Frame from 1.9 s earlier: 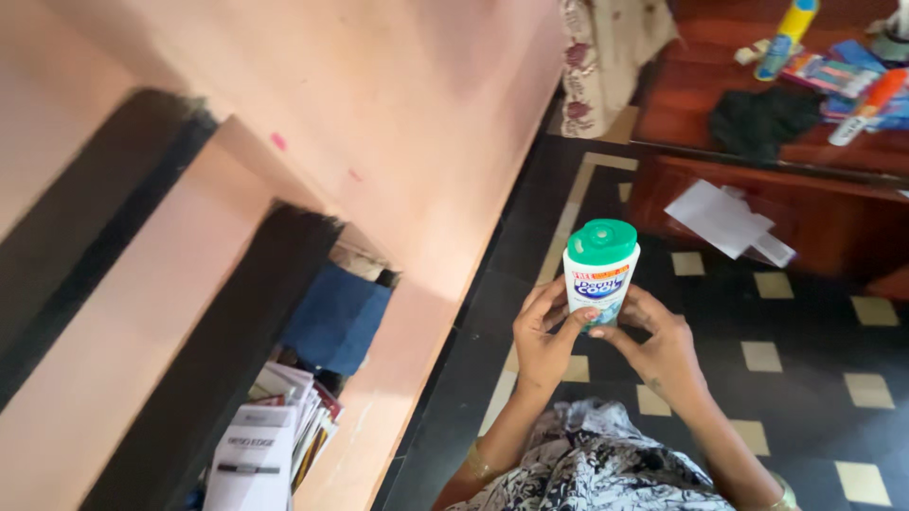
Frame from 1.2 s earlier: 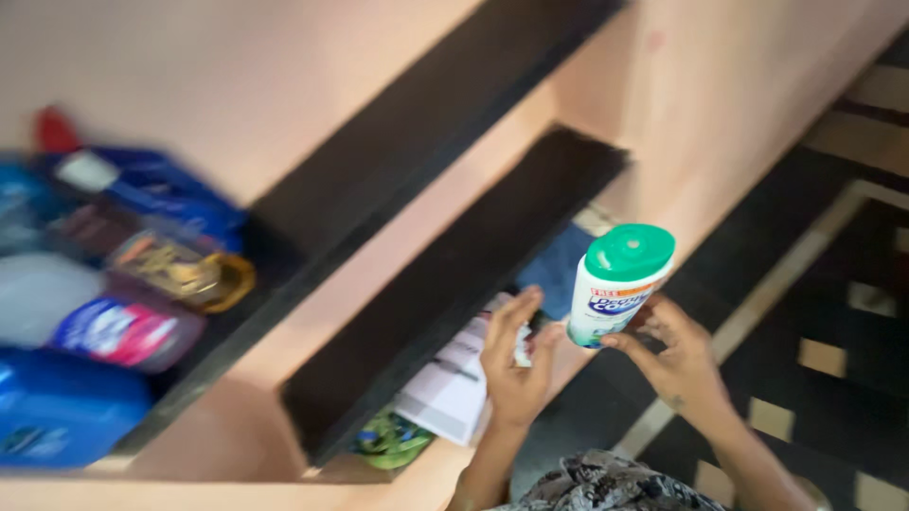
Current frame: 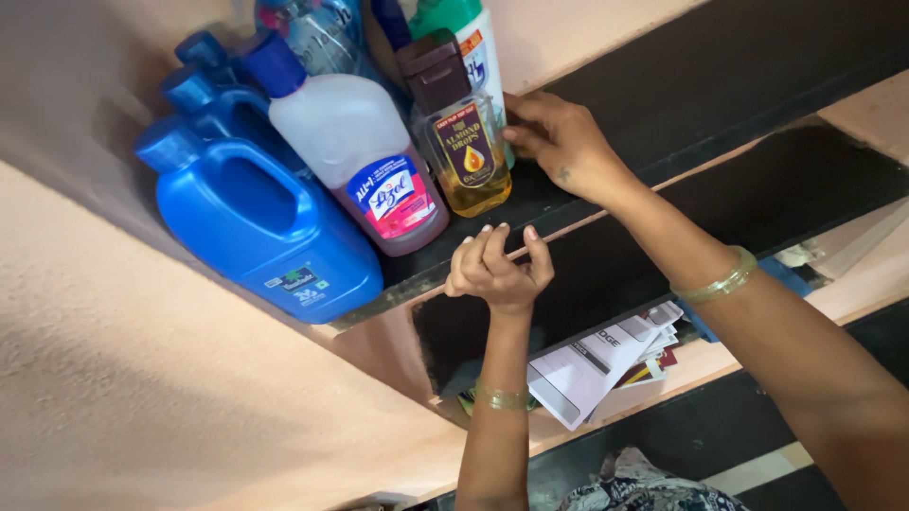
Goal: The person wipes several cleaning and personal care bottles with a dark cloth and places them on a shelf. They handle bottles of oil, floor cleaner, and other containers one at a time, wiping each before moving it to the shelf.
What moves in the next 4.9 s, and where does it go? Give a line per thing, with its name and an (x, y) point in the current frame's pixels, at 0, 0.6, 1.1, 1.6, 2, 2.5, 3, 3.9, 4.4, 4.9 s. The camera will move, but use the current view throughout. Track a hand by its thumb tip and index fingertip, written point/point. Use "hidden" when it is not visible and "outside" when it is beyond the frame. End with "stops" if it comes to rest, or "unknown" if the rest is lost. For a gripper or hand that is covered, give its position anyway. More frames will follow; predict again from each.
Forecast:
white powder bottle with green cap: (474, 64) (463, 27) (488, 49) (488, 49) hidden hidden hidden hidden hidden hidden
left hand: (529, 227)/(502, 228) (539, 213)/(500, 195) (546, 228)/(521, 210) (575, 223)/(521, 216) outside outside unknown
right hand: (507, 136)/(496, 99) (521, 127)/(510, 109) (539, 150)/(530, 134) (858, 371)/(845, 331) outside outside unknown

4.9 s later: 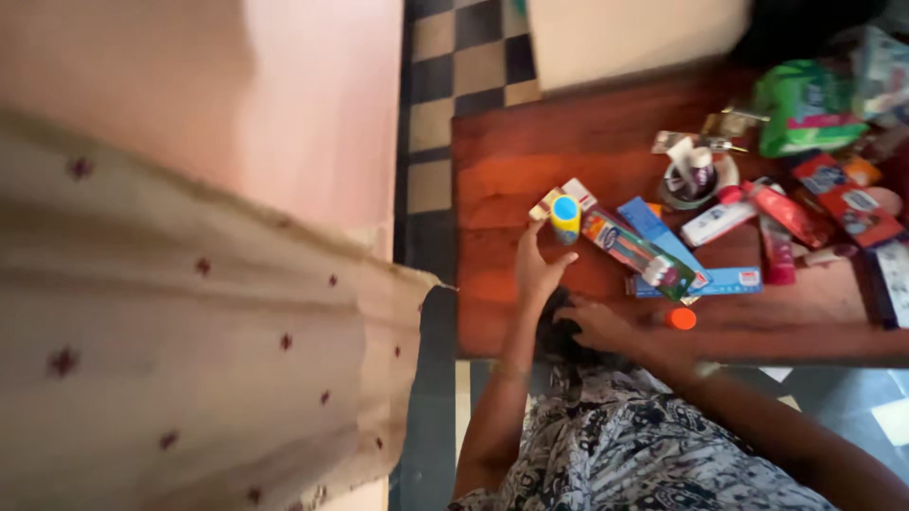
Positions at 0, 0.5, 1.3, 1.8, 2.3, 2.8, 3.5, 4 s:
yellow and blue deodorant can: (565, 220) (555, 216) outside outside outside outside outside outside
dark cloth: (562, 329) (669, 304) outside outside outside outside outside (895, 406)
left hand: (573, 253)/(539, 220) (562, 224)/(544, 205) outside outside outside outside outside (880, 368)/(864, 304)
right hand: (576, 338)/(554, 320) (669, 329)/(680, 281) outside outside outside outside outside (856, 446)/outside

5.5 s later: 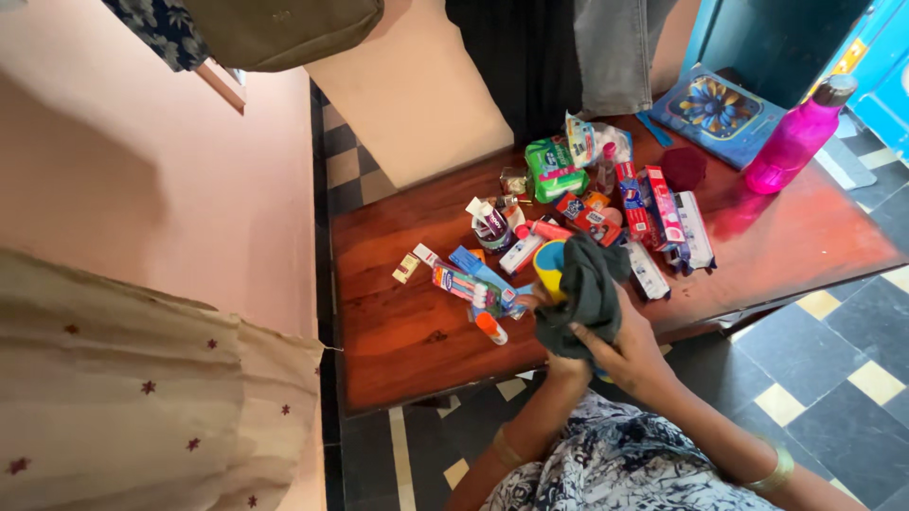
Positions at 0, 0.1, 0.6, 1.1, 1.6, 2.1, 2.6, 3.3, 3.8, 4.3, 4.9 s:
yellow and blue deodorant can: (557, 284) (571, 289) (530, 294) (590, 327) (576, 320) (642, 368) (606, 385) (411, 299) (378, 310) (347, 318) (327, 341)
dark cloth: (585, 295) (605, 301) (592, 302) (652, 305) (643, 311) (606, 291) (527, 301) (438, 317) (384, 358) (357, 347) (391, 305)
left hand: (538, 305)/(561, 285) (552, 306)/(578, 283) (546, 301)/(555, 276) (601, 312)/(599, 299) (591, 304)/(576, 293) (668, 349)/(641, 330) (622, 357)/(600, 346) (374, 298)/(413, 276) (333, 294)/(382, 285) (303, 311)/(353, 297) (286, 344)/(318, 321)
right hand: (581, 326)/(594, 283) (597, 325)/(602, 297) (596, 347)/(603, 306) (660, 319)/(666, 327) (632, 331)/(636, 303) (628, 321)/(610, 310) (574, 323)/(568, 318) (464, 312)/(467, 277) (418, 376)/(386, 366) (388, 371)/(361, 358) (402, 346)/(391, 317)

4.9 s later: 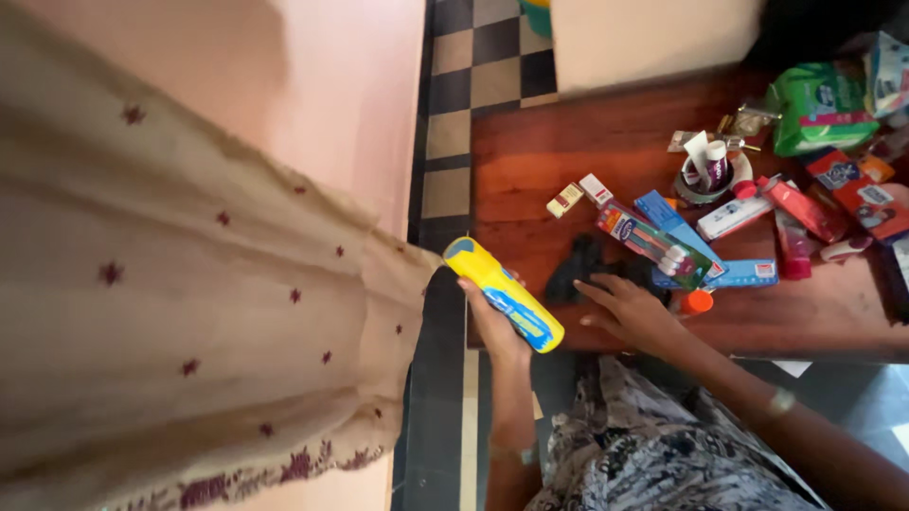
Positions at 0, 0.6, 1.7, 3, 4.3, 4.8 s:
yellow and blue deodorant can: (504, 295) (645, 423) outside hidden hidden hidden
dark cloth: (594, 273) (696, 204) stops
left hand: (459, 288)/(492, 267) (626, 407)/(631, 358) outside unknown
right hand: (584, 321)/(576, 283) (618, 453)/(628, 391) outside unknown

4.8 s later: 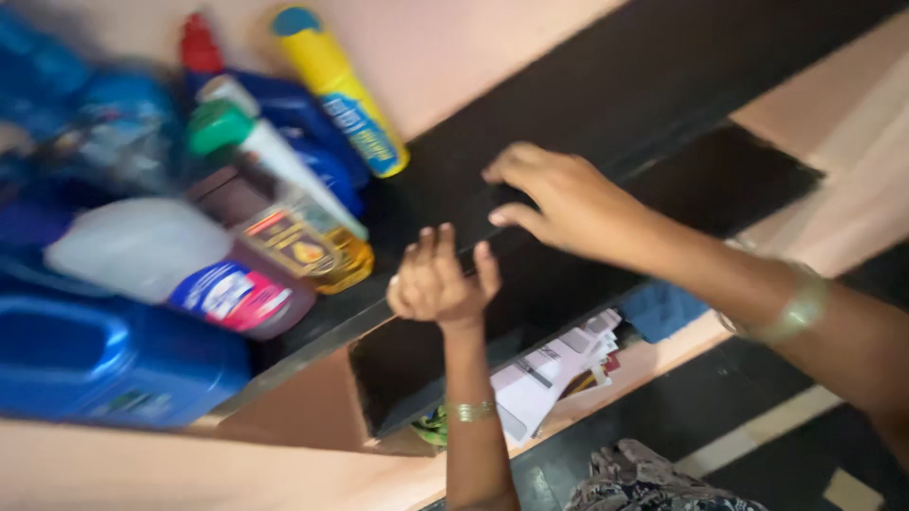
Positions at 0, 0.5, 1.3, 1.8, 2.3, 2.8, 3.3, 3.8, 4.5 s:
left hand: (478, 242)/(442, 228) (543, 264)/(503, 267) outside outside outside outside outside outside outside
right hand: (500, 222)/(494, 175) outside outside unknown

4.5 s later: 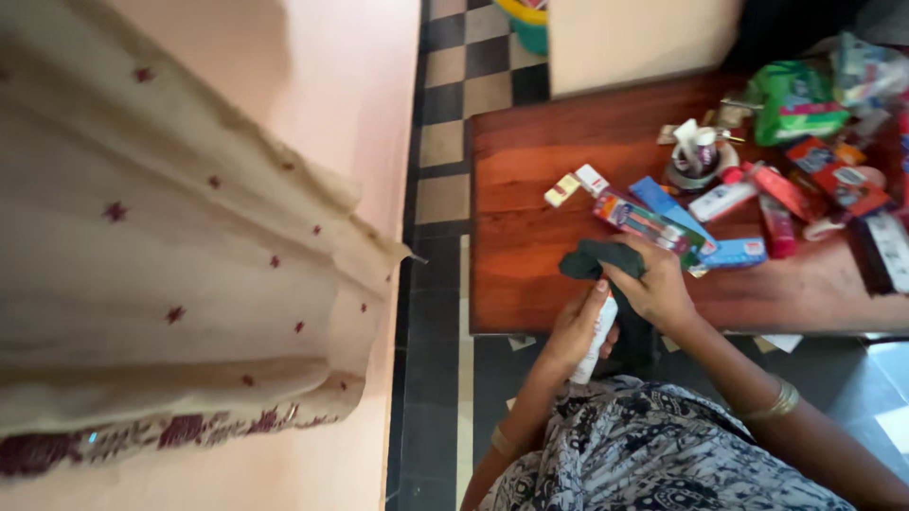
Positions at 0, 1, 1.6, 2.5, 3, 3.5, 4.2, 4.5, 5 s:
dark cloth: (611, 273) (792, 250) (804, 270) (810, 281) (776, 343) (813, 297) (711, 289) (668, 319) (596, 311)
white spray can with orange cap: (596, 334) (761, 322) (795, 256) (772, 261) (752, 254) (730, 253) (653, 264) (580, 276) (516, 286)
left hand: (601, 285)/(616, 309) (716, 269)/(755, 297) (713, 230)/(759, 219) (697, 217)/(728, 208) (671, 205)/(712, 200) (648, 203)/(690, 195) (574, 233)/(618, 203) (511, 252)/(551, 227) (448, 273)/(489, 246)
right hand: (603, 261)/(604, 243) (761, 272)/(800, 233) (761, 291)/(790, 244) (765, 264)/(785, 228) (734, 348)/(739, 316) (743, 314)/(749, 287) (680, 318)/(674, 300) (645, 331)/(648, 323) (592, 294)/(588, 288)

